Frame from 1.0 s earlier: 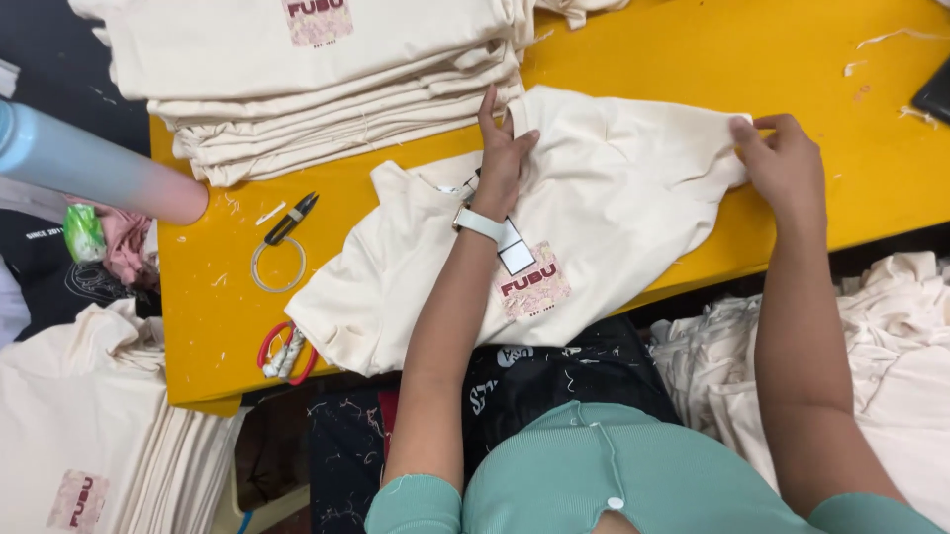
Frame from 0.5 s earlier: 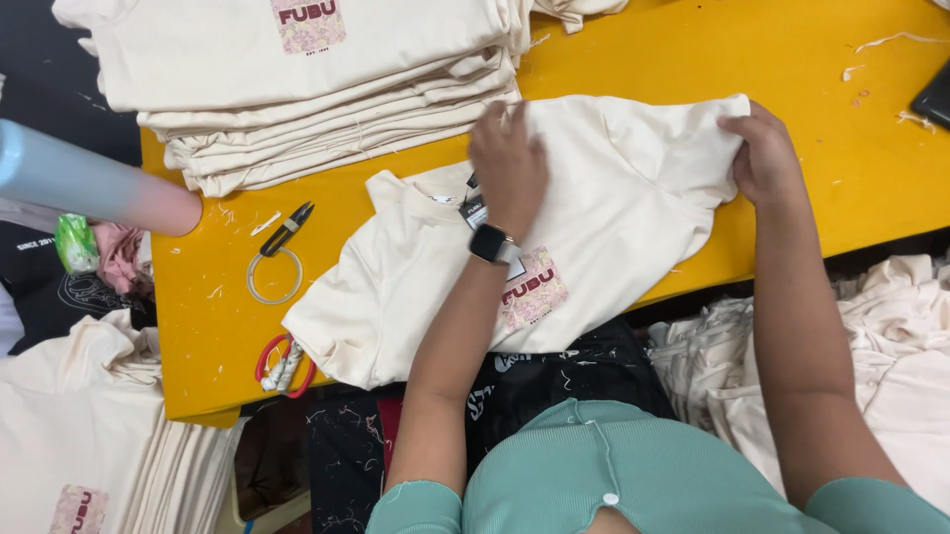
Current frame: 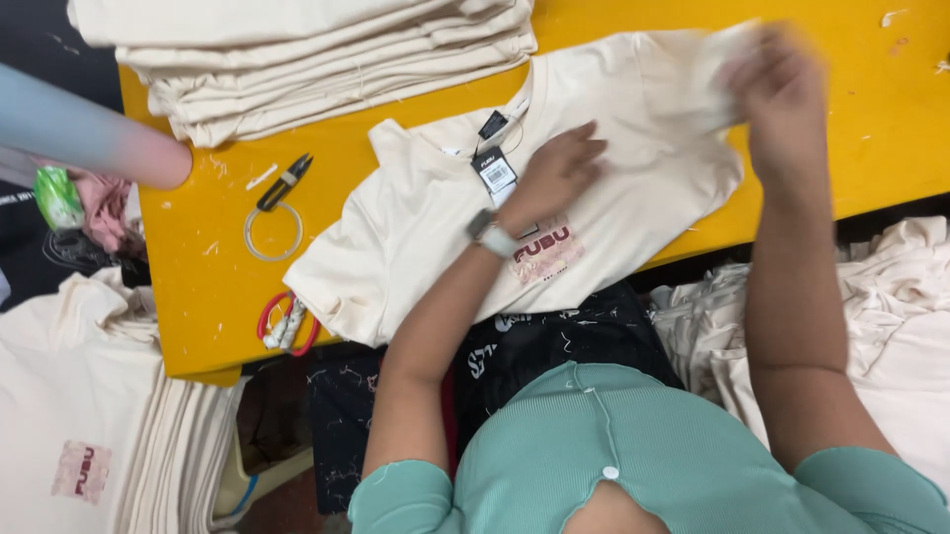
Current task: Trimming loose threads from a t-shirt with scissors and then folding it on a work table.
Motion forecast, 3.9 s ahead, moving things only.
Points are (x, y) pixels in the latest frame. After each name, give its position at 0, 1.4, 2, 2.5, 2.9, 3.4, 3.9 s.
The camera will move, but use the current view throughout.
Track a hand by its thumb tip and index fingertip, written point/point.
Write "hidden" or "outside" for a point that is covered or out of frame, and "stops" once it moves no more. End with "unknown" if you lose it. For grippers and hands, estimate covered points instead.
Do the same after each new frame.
cream FUBU t-shirt: (537, 193) (514, 219) (514, 224) (513, 223) (521, 238) (515, 238) (506, 229)
left hand: (586, 170)/(593, 138) (472, 265)/(470, 253) (446, 249)/(448, 201) (454, 264)/(446, 204) (491, 285)/(504, 238) (450, 257)/(450, 238) (471, 233)/(478, 227)
right hand: (735, 101)/(721, 100) (633, 258)/(641, 251) (695, 219)/(683, 225) (715, 215)/(676, 197) (728, 201)/(690, 233) (715, 219)/(677, 278) (673, 284)/(582, 204)

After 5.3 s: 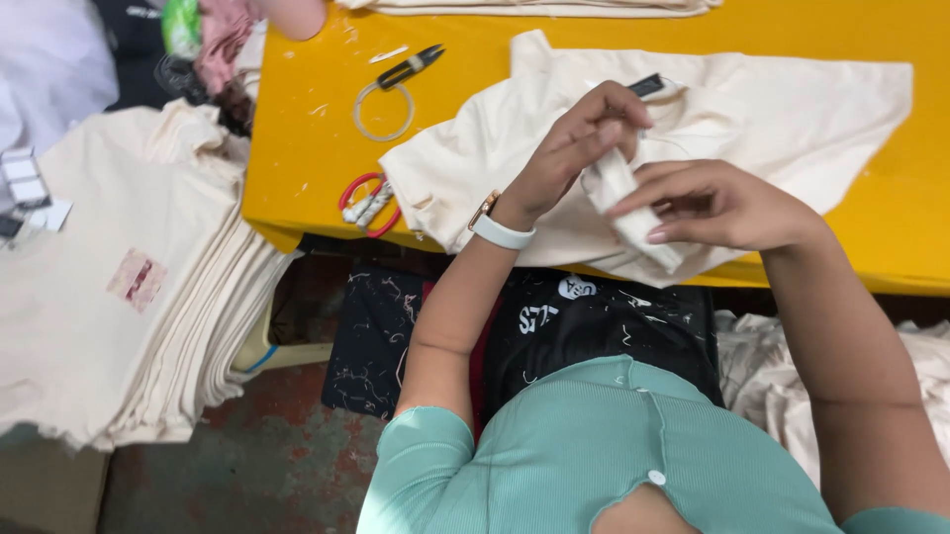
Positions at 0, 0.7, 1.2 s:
red-handled scissors: (371, 203) (370, 193) (542, 175)
left hand: (618, 133)/(644, 122) (376, 203)/(352, 195) (570, 198)/(556, 159)
right hand: (657, 232)/(621, 206) (670, 196)/(807, 71) (652, 221)/(789, 112)

